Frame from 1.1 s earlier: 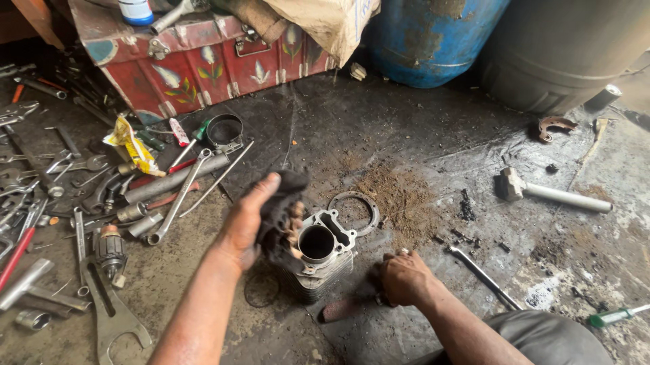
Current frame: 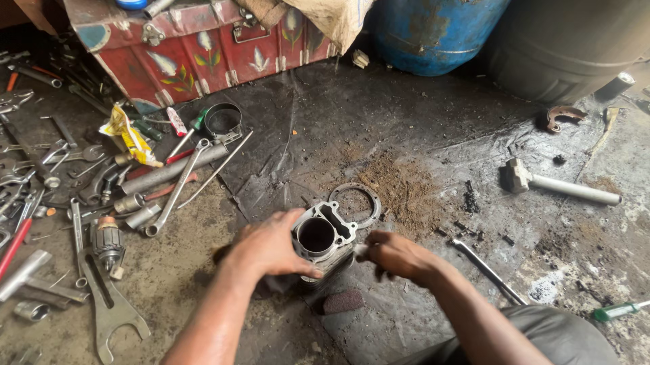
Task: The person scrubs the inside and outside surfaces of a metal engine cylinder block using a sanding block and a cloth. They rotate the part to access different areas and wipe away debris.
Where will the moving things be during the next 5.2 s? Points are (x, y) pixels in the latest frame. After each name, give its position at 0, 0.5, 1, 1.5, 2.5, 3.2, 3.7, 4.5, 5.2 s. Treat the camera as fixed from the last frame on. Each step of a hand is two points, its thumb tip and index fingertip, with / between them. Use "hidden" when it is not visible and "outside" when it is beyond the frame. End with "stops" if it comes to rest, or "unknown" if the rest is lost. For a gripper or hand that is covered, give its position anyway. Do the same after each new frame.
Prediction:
small metal scraper blade: (363, 251) (389, 212) (355, 246) (351, 250) (355, 246) (351, 246) (365, 232) (356, 241) (353, 234)
left hand: (325, 269)/(300, 210) (328, 251)/(284, 201) (325, 263)/(300, 197) (327, 267)/(301, 198) stops
right hand: (364, 249)/(363, 261) (384, 208)/(378, 207) (354, 249)/(357, 246) (350, 251)/(350, 251) (354, 245)/(355, 248) (351, 243)/(349, 246) (366, 243)/(365, 231) (357, 248)/(355, 242) (353, 239)/(344, 237)

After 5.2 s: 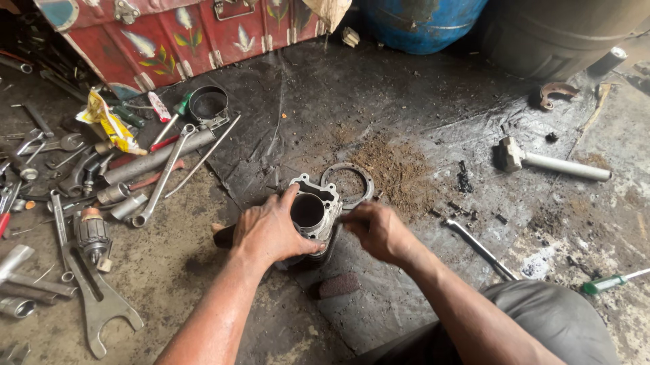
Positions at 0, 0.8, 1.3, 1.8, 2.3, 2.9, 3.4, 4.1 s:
small metal scraper blade: (345, 218) (355, 206) (477, 175) (623, 138) (609, 146) (593, 154) hidden hidden
right hand: (346, 222)/(337, 221) (362, 207)/(354, 206) (568, 142)/outside (552, 147)/outside unknown

